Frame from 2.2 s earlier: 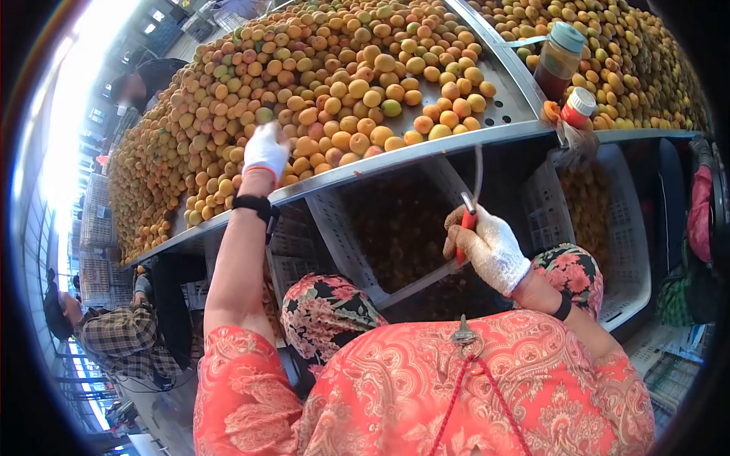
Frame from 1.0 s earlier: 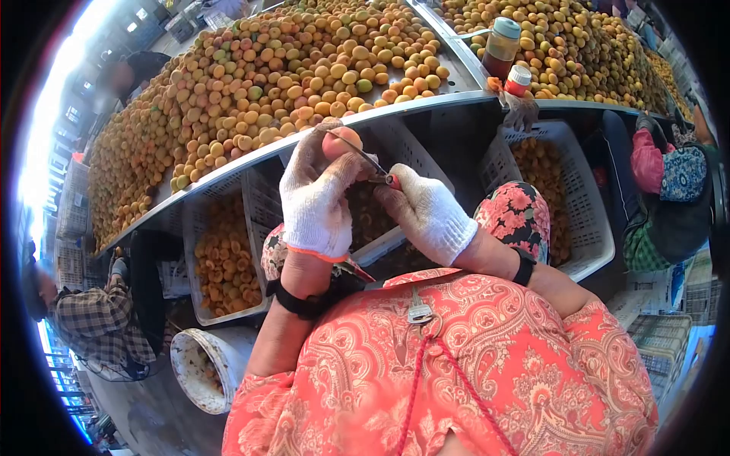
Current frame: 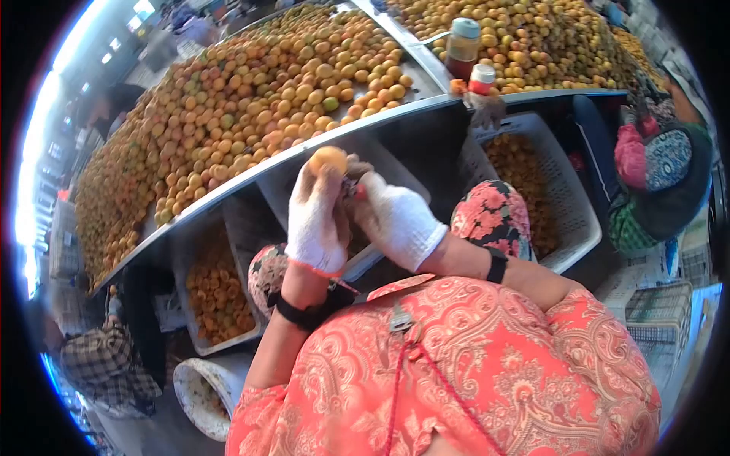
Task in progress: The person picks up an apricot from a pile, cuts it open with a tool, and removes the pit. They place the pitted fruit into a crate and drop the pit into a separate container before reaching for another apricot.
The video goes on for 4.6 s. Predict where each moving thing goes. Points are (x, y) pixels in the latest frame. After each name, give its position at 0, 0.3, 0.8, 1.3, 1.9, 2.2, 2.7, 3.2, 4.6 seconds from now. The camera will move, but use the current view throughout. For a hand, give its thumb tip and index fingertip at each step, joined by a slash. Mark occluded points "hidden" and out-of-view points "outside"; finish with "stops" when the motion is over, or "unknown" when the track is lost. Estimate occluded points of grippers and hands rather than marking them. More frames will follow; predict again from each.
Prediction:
red-handled pitting knife: (354, 189) (353, 187) (355, 181) (352, 181) (365, 147) (364, 141) (377, 139) (338, 166) (386, 140)
blushed orange apricot: (328, 162) (324, 159) (334, 150) (329, 155) hidden hidden hidden hidden (371, 187)
left hand: (327, 166)/(337, 154) (312, 159)/(329, 156) (326, 146)/(339, 148) (311, 154)/(334, 155) (351, 181)/(355, 159) (353, 179)/(365, 176) (353, 173)/(376, 177) (320, 173)/(357, 156) (385, 189)/(383, 187)
right hand: (355, 203)/(357, 178) (355, 208)/(366, 194) (355, 194)/(369, 186) (354, 199)/(366, 189) (358, 173)/(375, 166) (354, 162)/(376, 161) (367, 148)/(384, 167) (337, 183)/(359, 173) (371, 156)/(376, 167)

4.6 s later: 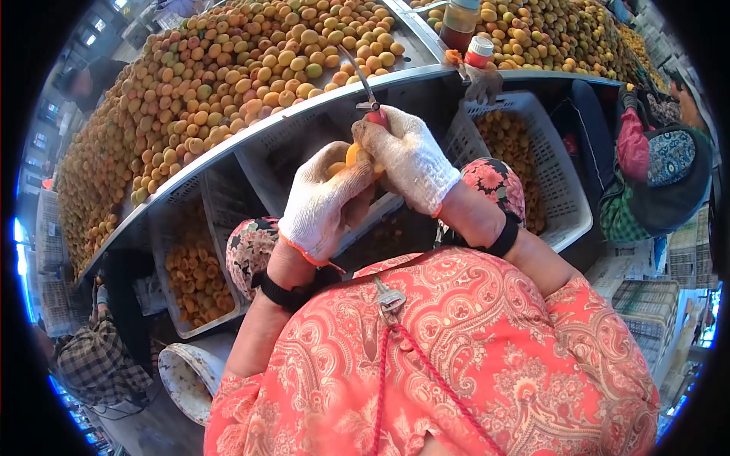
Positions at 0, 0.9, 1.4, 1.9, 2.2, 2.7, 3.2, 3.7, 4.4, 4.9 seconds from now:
red-handled pitting knife: (373, 107) (499, 77) (482, 109) (489, 143) (485, 152) (490, 124) (477, 124) (466, 131) (470, 134) (450, 132)
blushed orange apricot: (355, 160) (345, 164) (345, 173) (341, 169) (341, 167) (345, 174) (355, 189) (360, 199) (363, 171) (276, 167)
left hand: (371, 163)/(368, 160) (346, 178)/(349, 140) (353, 186)/(348, 151) (345, 184)/(341, 149) (349, 176)/(342, 148) (350, 179)/(344, 150) (357, 200)/(357, 163) (363, 209)/(372, 173) (357, 170)/(373, 145) (272, 178)/(283, 148)
right hand: (355, 125)/(360, 138) (473, 71)/(441, 76) (419, 115)/(403, 121) (399, 144)/(392, 149) (406, 151)/(391, 163) (415, 122)/(419, 160) (408, 121)/(416, 167) (416, 123)/(419, 159) (436, 109)/(437, 139) (405, 106)/(406, 138)

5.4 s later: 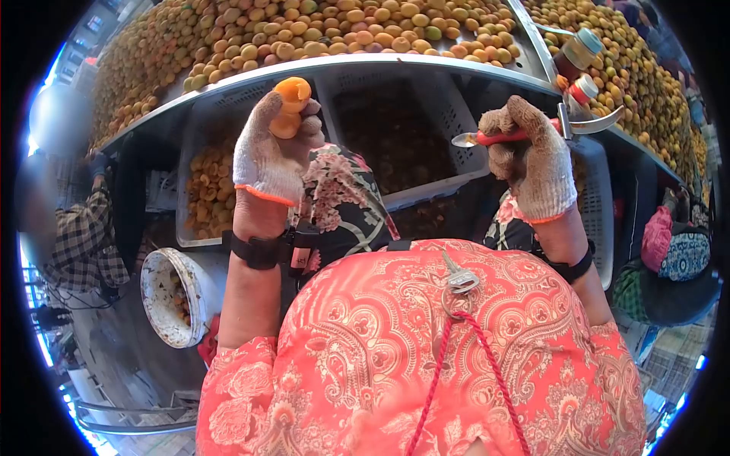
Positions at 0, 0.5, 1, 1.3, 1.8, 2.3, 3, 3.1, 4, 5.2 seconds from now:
red-handled pitting knife: (547, 128) (523, 121) (510, 119) (492, 119) (487, 108) (491, 103) (488, 109) (493, 109) (566, 183) (648, 306)
blushed orange apricot: (290, 103) (209, 166) hidden hidden hidden hidden hidden hidden hidden hidden
orange apricot: hidden hidden hidden hidden hidden hidden hidden hidden (507, 117) (685, 292)
left hand: (272, 96)/(294, 90) (193, 161)/(212, 155) (190, 204)/(192, 204) (176, 138)/(182, 136) (374, 10)/(376, 12) (415, 40)/(422, 34) (419, 45)/(424, 36) (421, 45)/(426, 36) (518, 148)/(502, 80) (680, 321)/(693, 256)
right hand: (516, 99)/(499, 119) (491, 97)/(474, 116) (479, 96)/(463, 119) (454, 126)/(455, 129) (481, 120)/(477, 127) (494, 114)/(489, 123) (486, 121)/(485, 129) (489, 120)/(486, 128) (557, 216)/(548, 226) (638, 329)/(625, 319)

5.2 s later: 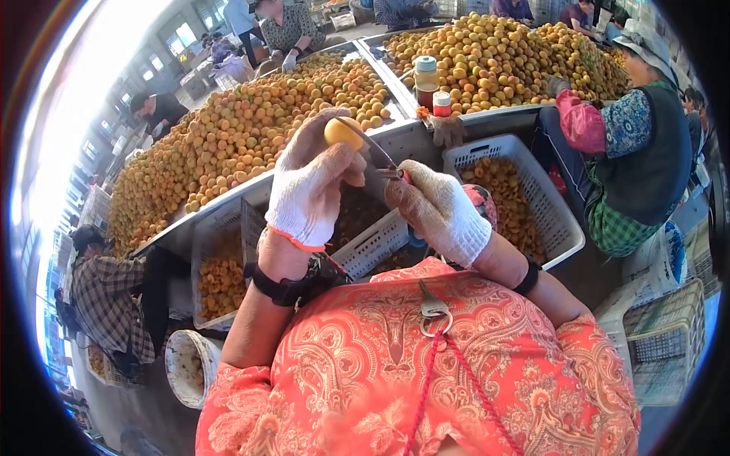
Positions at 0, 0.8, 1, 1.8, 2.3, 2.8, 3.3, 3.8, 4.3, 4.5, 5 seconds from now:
red-handled pitting knife: (395, 171) (349, 162) (342, 162) (333, 171) (338, 169) (338, 155) (339, 151) (340, 156) (340, 158) (340, 159) (337, 121)
orange apricot: (343, 133) (315, 141) (312, 146) (296, 150) (299, 138) (306, 126) (322, 130) (322, 138) (329, 143) (313, 143) hidden
left hand: (345, 144)/(347, 117) (318, 149)/(320, 125) (316, 156)/(319, 133) (297, 158)/(304, 138) (298, 143)/(310, 127) (310, 131)/(316, 121) (324, 137)/(327, 138) (315, 141)/(324, 132) (309, 135)/(329, 140) (295, 137)/(316, 139) (328, 153)/(325, 136)
right hand: (389, 188)/(404, 199) (344, 177)/(358, 183) (338, 176)/(351, 182) (328, 185)/(344, 187) (332, 183)/(345, 181) (333, 171)/(344, 172) (330, 166)/(341, 167) (333, 170)/(344, 170) (343, 168)/(343, 163) (336, 171)/(344, 171) (332, 127)/(332, 135)

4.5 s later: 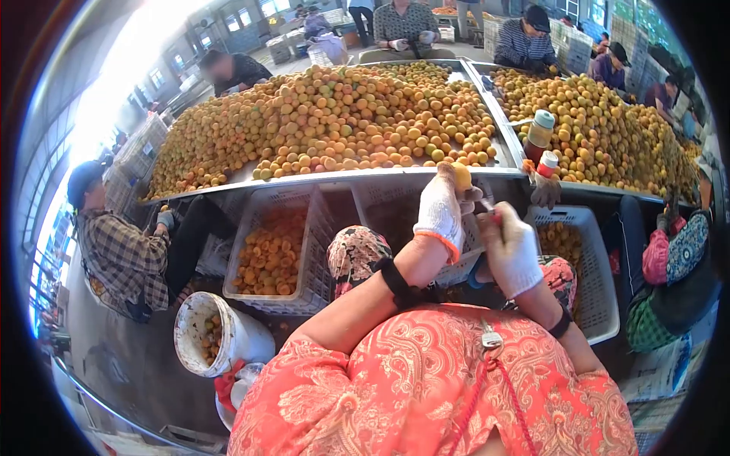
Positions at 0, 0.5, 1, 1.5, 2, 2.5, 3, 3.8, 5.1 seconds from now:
red-handled pitting knife: (488, 209) (504, 172) (506, 159) (482, 172) (487, 167) (528, 167) (522, 198) (520, 190) (457, 205)
orange apricot: (459, 177) hidden hidden hidden (452, 197) (453, 198) (457, 211) (460, 221) (386, 197)
left hand: (442, 162)/(461, 173) (487, 202)/(485, 180) (487, 195)/(486, 202) (461, 185)/(488, 189) (438, 179)/(458, 196) (440, 179)/(463, 194) (448, 194)/(457, 201) (459, 198)/(467, 207) (378, 180)/(382, 182)
right hand: (482, 219)/(486, 221) (499, 177)/(490, 182) (494, 166)/(488, 177) (470, 185)/(478, 186) (475, 181)/(479, 179) (502, 168)/(497, 171) (481, 185)/(475, 205) (501, 171)/(495, 199) (437, 200)/(436, 199)

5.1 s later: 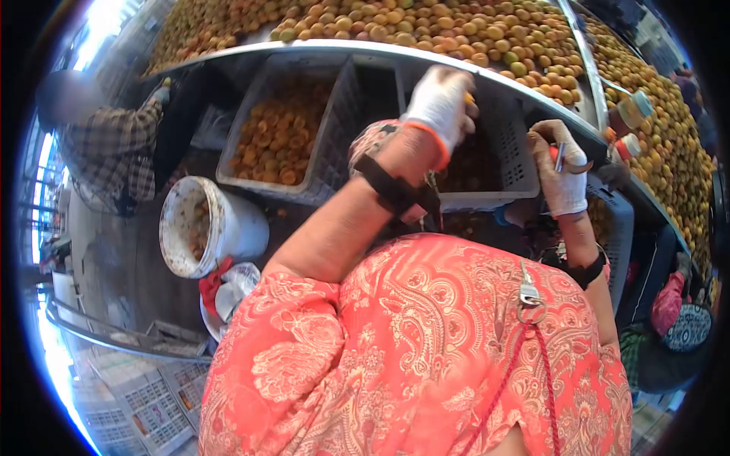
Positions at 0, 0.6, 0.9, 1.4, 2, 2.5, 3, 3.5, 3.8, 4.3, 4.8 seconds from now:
red-handled pitting knife: (558, 155) (555, 159) (566, 161) (575, 166) (602, 155) (593, 157) (583, 166) (574, 160) (565, 156) (556, 145) (556, 137)
yellow apricot: hidden hidden hidden hidden (595, 96) (594, 98) (589, 115) (570, 109) (577, 107) (570, 101) (565, 109)
left hand: (466, 75)/(467, 79) (273, 90)/(273, 89) (437, 25)/(440, 24) (574, 94)/(581, 92) (596, 100)/(598, 92) (588, 112)/(601, 97) (597, 122)/(590, 97) (574, 126)/(575, 95) (581, 113)/(582, 93) (567, 75)/(569, 78) (563, 84)/(565, 113)
right hand: (535, 136)/(534, 134) (533, 148)/(525, 166) (550, 156)/(548, 178) (567, 167)/(567, 178) (599, 164)/(594, 168) (591, 168)/(584, 176) (584, 182)/(572, 191) (574, 174)/(567, 183) (563, 167)/(558, 176) (552, 156)/(556, 159) (554, 148)/(555, 149)

